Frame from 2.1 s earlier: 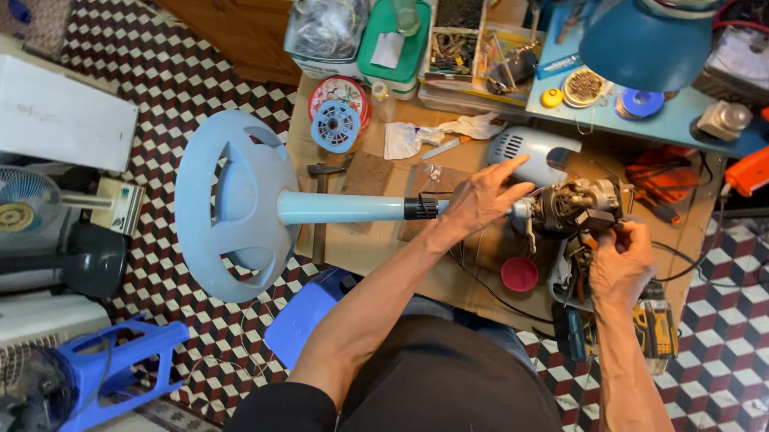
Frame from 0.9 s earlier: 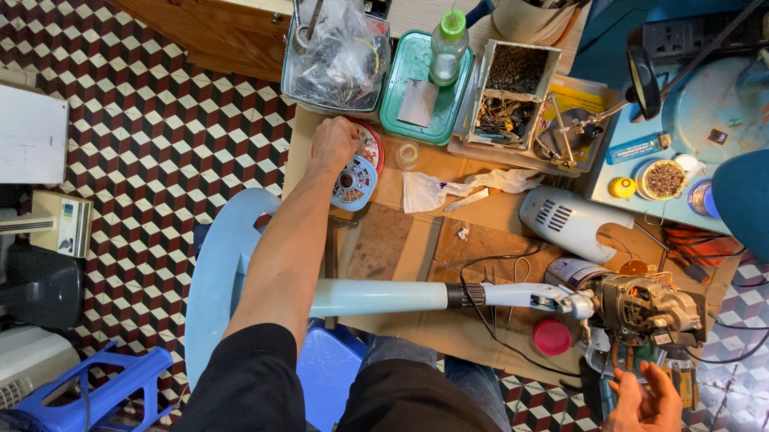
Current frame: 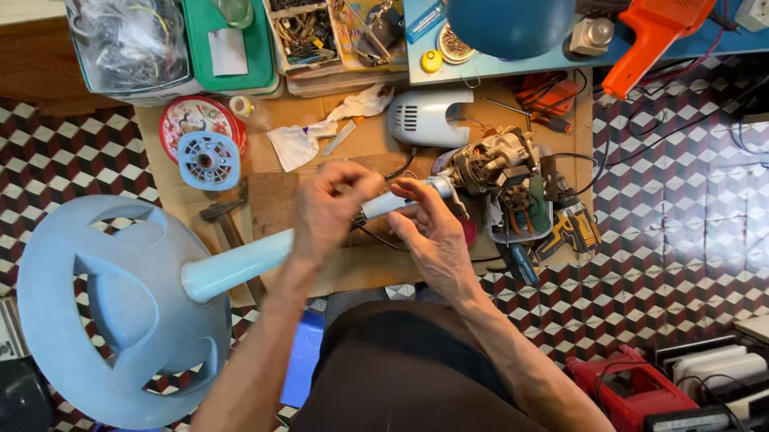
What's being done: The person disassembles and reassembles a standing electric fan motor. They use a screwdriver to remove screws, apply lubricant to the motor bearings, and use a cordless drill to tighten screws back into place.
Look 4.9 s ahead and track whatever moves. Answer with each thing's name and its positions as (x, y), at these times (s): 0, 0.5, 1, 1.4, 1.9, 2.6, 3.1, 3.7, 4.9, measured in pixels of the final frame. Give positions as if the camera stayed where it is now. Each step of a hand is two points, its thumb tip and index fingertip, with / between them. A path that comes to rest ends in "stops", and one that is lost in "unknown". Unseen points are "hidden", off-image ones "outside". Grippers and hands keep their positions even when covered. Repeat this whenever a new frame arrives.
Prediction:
light blue standing fan with exposed motor: (279, 248) (279, 248) (290, 251) (291, 243) (296, 244) (314, 248) (324, 243) (327, 240) (328, 236)
left hand: (369, 184)/(365, 181) (475, 228)/(473, 224) (476, 215)/(467, 203) (486, 214)/(473, 197) (480, 201)/(469, 190) (493, 197)/(488, 183) (495, 190)/(490, 181) (492, 181)/(475, 175) (497, 193)/(473, 162)
right hand: (395, 220)/(400, 185) (588, 185)/(589, 175) (554, 129)/(555, 120) (536, 120)/(532, 111) (525, 120)/(521, 112) (514, 121)/(514, 112) (517, 116)/(515, 107) (517, 112)/(514, 102) (514, 111)/(513, 100)

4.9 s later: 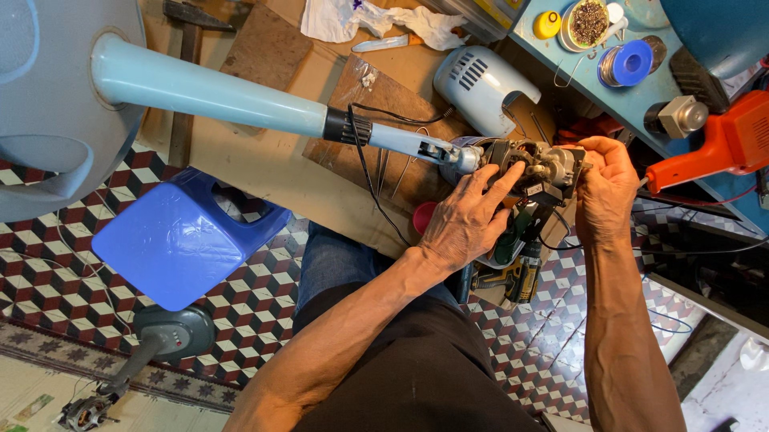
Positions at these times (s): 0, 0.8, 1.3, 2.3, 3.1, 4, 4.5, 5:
light blue standing fan with exposed motor: (298, 116) (299, 112) (297, 123) (305, 106) (303, 103) (330, 108) (254, 132) (254, 132)
left hand: (506, 212)/(518, 163) (492, 206)/(499, 154) (516, 208)/(535, 109) (508, 209)/(553, 124) (508, 209)/(551, 123) (516, 189)/(539, 130) (415, 67)/(429, 42) (317, 29)/outside
right hand: (579, 152)/(587, 141) (581, 154)/(585, 144) (574, 176)/(580, 166) (558, 175)/(549, 171) (548, 168)/(546, 151) (576, 304)/(555, 300) (538, 289)/(528, 285) (458, 342)/(453, 340)

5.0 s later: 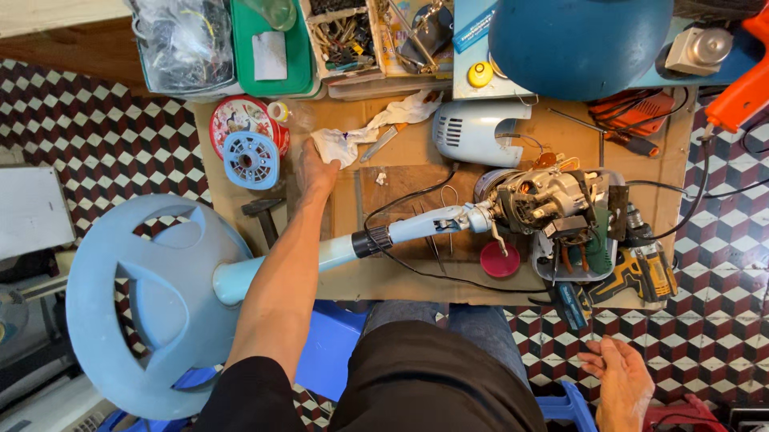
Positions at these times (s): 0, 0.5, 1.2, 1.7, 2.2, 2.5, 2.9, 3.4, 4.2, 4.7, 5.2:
crumpled white tissue piece: hidden (536, 252) (537, 252) (563, 255) (577, 299) (559, 295) (566, 290) (531, 287) hidden hidden (434, 213)
knife with orange handle: (386, 137) (391, 132) (399, 126) (386, 143) stops
left hand: (338, 160)/(312, 135) (417, 159)/(421, 131) (397, 137)/(386, 136) (417, 149)/(405, 114) (564, 309)/(568, 286) (561, 303)/(563, 298) (560, 301)/(571, 306) (533, 319)/(545, 300) (366, 185)/(370, 174) (374, 190)/(380, 183) (399, 227)/(411, 214)
right hand: (608, 339)/(606, 337) (648, 294)/(646, 290) (575, 259)/(579, 247) (586, 271)/(577, 262) (617, 329)/(606, 314) (587, 329)/(582, 311) (583, 319)/(578, 305) (563, 315)/(544, 298) (483, 293)/(498, 253) (500, 298)/(512, 267) (442, 238)/(428, 211)

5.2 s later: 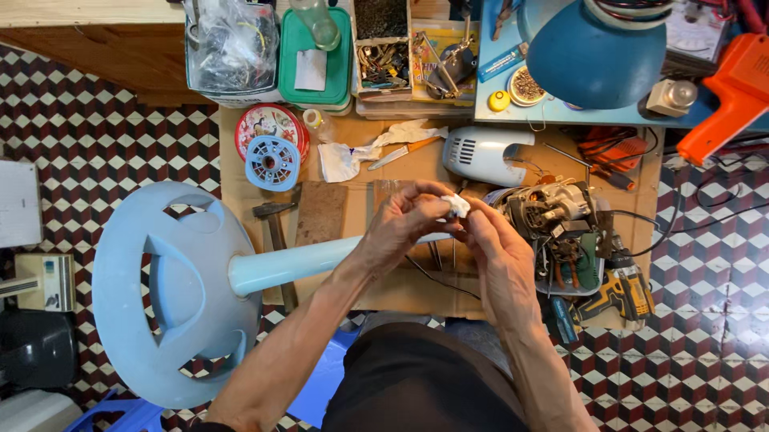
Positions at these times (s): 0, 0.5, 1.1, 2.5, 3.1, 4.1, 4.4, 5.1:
light blue standing fan with exposed motor: (336, 254) (336, 254) (336, 254) (336, 254) (369, 274) (369, 263) (367, 261) (384, 257)
yellow and black cordless drill: (620, 294) (620, 294) (620, 294) (620, 294) (649, 304) outside outside outside
crumpled white tissue piece: (457, 206) (464, 214) (434, 238) hidden hidden hidden hidden hidden
left hand: (436, 205)/(445, 197) (453, 229)/(468, 215) (421, 243)/(442, 236) (291, 150)/(291, 163) (563, 274)/(541, 203) (561, 269)/(543, 212) (564, 267)/(544, 204) (607, 256)/(581, 187)
right hand: (478, 212)/(462, 193) (467, 233)/(472, 206) (435, 250)/(434, 225) (628, 312)/(627, 324) (633, 313)/(630, 313) (768, 345)/(767, 309) (746, 268)/(745, 245) outside/(762, 222)

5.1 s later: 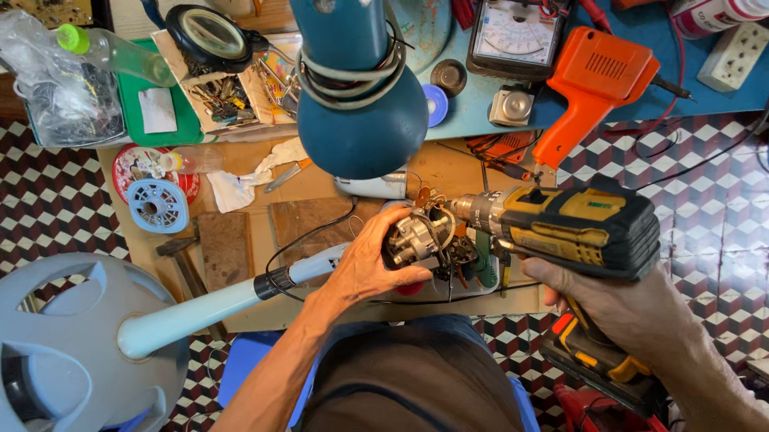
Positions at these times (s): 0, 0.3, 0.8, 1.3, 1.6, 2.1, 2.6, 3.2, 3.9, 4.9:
yellow and black cordless drill: (577, 250) (558, 239) (574, 252) (574, 250) (551, 247) (548, 240) (544, 233) (584, 211) (573, 178) (563, 188)
left hand: (427, 278)/(407, 207) (426, 277)/(401, 205) (425, 276)/(399, 205) (427, 278)/(400, 207) (428, 279)/(398, 202) (430, 280)/(393, 199) (427, 285)/(387, 196) (390, 281)/(373, 233) (410, 268)/(391, 247) (410, 273)/(387, 249)
right hand: (534, 265)/(530, 247) (522, 267)/(526, 249) (541, 286)/(553, 276) (540, 278)/(548, 267) (525, 285)/(517, 253) (521, 281)/(517, 236) (523, 272)/(510, 230) (567, 274)/(571, 245) (557, 228)/(553, 206) (535, 227)/(525, 199)

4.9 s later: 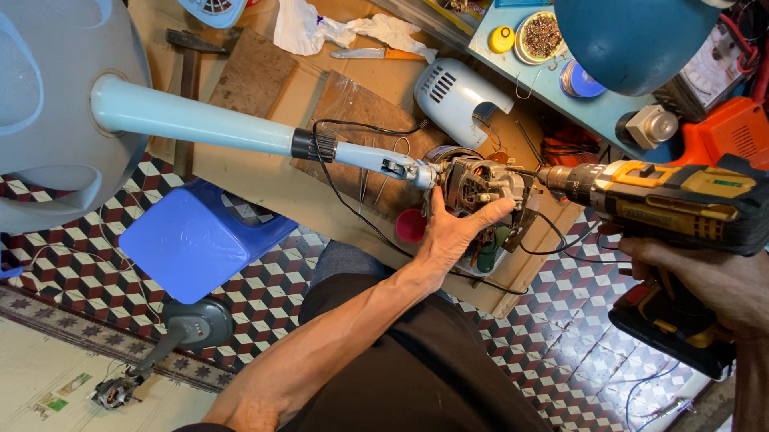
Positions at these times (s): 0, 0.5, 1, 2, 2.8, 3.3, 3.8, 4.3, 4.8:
light blue standing fan with exposed motor: (267, 136) (263, 135) (268, 129) (274, 122) (274, 119) (272, 121) (265, 125) (258, 123) (259, 123)
yellow and black cordless drill: (679, 222) (676, 219) (680, 215) (658, 234) (655, 245) (704, 265) (574, 337) (533, 338) (530, 335)
left hand: (500, 215)/(439, 186) (514, 201)/(444, 179) (513, 198)/(456, 179) (511, 204)/(448, 185) (508, 208)/(449, 184) (503, 201)/(448, 180) (428, 200)/(437, 176) (438, 206)/(463, 133) (437, 201)/(461, 136)
right hand: (620, 243)/(620, 214) (617, 245)/(619, 222) (615, 240)/(626, 223) (618, 258)/(620, 191) (624, 265)/(610, 179) (602, 280)/(614, 216) (535, 360)/(539, 333) (491, 338)/(500, 324) (486, 335)/(495, 325)

